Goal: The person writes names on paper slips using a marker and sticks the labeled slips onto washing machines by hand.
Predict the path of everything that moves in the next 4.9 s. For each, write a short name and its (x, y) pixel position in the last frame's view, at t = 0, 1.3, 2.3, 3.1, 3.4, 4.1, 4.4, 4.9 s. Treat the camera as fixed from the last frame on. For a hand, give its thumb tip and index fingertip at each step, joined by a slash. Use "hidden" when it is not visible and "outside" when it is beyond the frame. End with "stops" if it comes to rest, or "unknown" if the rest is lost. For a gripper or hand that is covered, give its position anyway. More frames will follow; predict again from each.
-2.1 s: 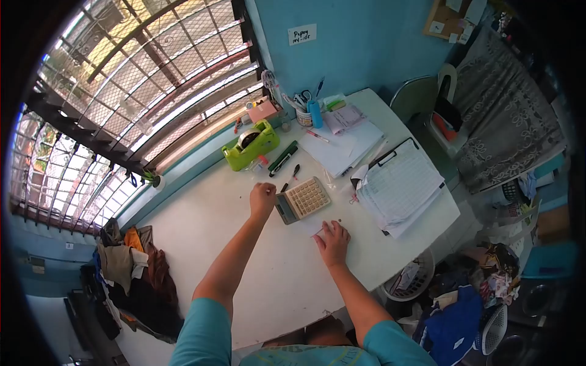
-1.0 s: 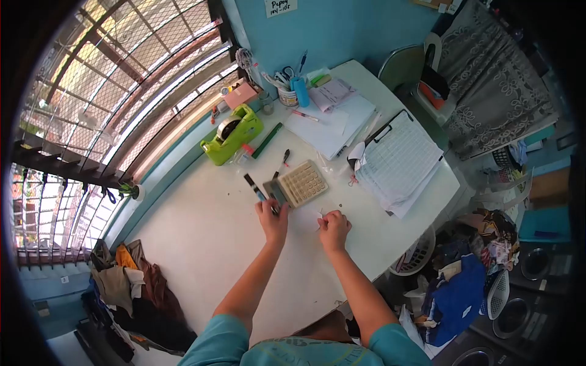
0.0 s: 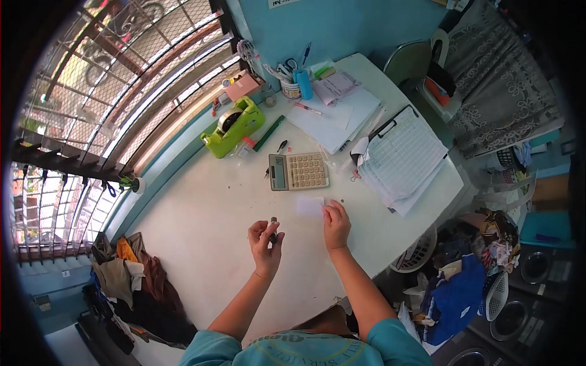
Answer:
black marker: (274, 230) (186, 223) (252, 232) (253, 227) (254, 229) (254, 227) (257, 226) (260, 228)
black marker cap: hidden (285, 253) (267, 252) stops
paper slip labeled Daisy: (309, 207) (277, 220) stops
left hand: (280, 233)/(277, 224) (184, 207)/(196, 218) (262, 223)/(258, 228) (264, 218)/(260, 224) (264, 219)/(261, 225) (266, 218)/(263, 222) (268, 215)/(264, 220) (271, 218)/(267, 223)
right hand: (326, 210)/(326, 207) (282, 259)/(291, 258) (267, 257)/(273, 249) stops

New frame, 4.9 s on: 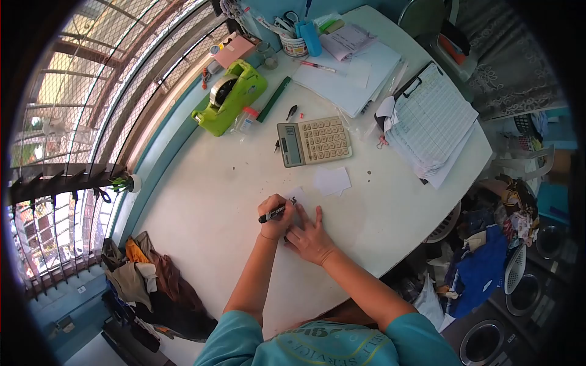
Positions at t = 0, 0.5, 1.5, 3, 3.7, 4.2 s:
black marker: (275, 212) (276, 209) (256, 221) (284, 238) (271, 173) (271, 173)
black marker cap: (286, 240) (286, 239) (296, 229) hidden hidden hidden
paper slip labeled Daisy: (294, 199) (294, 199) (294, 199) (294, 199) (295, 200) (312, 207)
left hand: (288, 201)/(283, 207) (289, 197)/(285, 203) (265, 213)/(265, 211) (296, 233)/(292, 231) (200, 111)/(199, 108) (200, 111)/(201, 114)
right hand: (288, 244)/(291, 234) (288, 244)/(290, 233) (299, 233)/(298, 225) (304, 230)/(302, 224) (296, 200)/(299, 193) (322, 205)/(323, 196)

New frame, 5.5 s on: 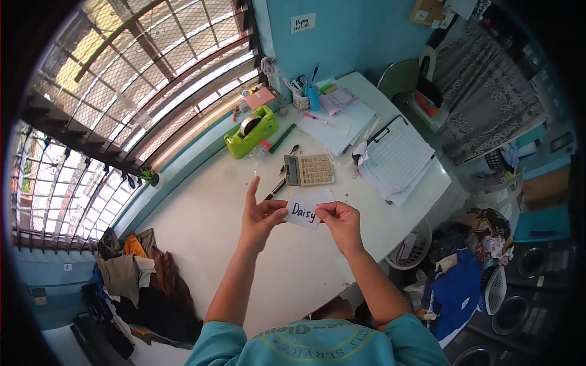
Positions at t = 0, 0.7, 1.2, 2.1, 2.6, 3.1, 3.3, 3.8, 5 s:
paper slip labeled Daisy: (304, 214) (374, 272) (471, 329) outside outside outside hidden hidden hidden
left hand: (285, 210)/(260, 180) (363, 261)/(344, 219) (469, 323)/(477, 308) (501, 347)/outside outside unknown
right hand: (318, 211)/(317, 206) (373, 292)/(387, 265) (473, 333)/(476, 323) outside outside outside unknown

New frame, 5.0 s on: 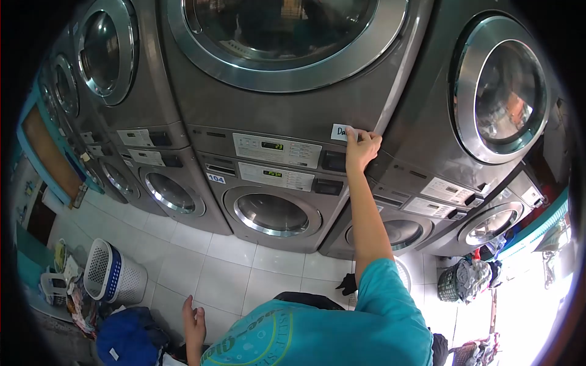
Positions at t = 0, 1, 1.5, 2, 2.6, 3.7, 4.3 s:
left hand: (199, 309)/(190, 297) (224, 310)/(212, 301) (247, 354)/(235, 349) outside outside unknown
right hand: (347, 130)/(355, 133) (343, 128)/(350, 114) (333, 130)/(352, 114) (198, 305)/(191, 297) outside outside unknown

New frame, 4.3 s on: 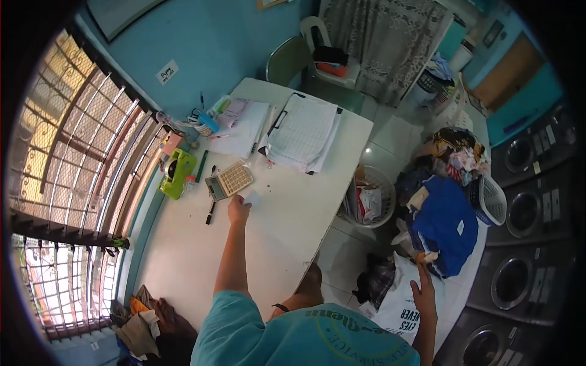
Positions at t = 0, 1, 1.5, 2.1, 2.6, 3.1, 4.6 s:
black marker: (211, 212) (211, 212) (211, 212) (211, 212) (211, 212) (211, 212) (195, 243)
paper slip labeled Ofelia: (252, 199) outside outside outside (369, 314) (279, 257) (274, 246)
left hand: (252, 207)/(243, 202) outside outside outside (365, 320)/(361, 319) (262, 259)/(261, 260) (199, 232)/(203, 242)
right hand: (412, 285)/(419, 269) outside outside outside (380, 331)/(377, 332) (286, 258)/(288, 261) (266, 281)/(271, 277)

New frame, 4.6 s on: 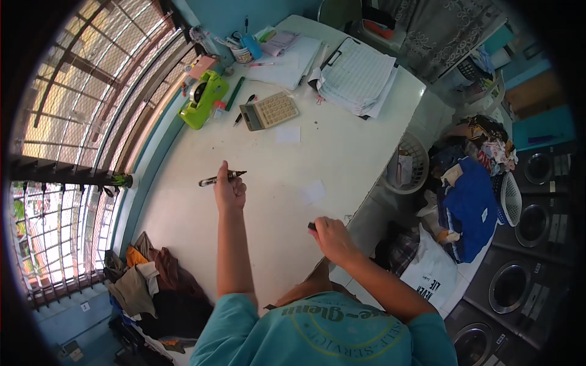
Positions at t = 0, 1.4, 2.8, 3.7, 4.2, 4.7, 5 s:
black marker: (222, 178) (290, 197) (295, 194) (297, 189) (302, 190) (296, 198) (300, 199)
left hand: (230, 163)/(233, 176) (302, 191)/(297, 195) (309, 189)/(305, 192) (310, 184)/(308, 185) (315, 188)/(312, 188) (310, 192)/(307, 195) (312, 194)/(308, 196)
right hand: (309, 232)/(317, 227) (309, 228)/(310, 219) stops

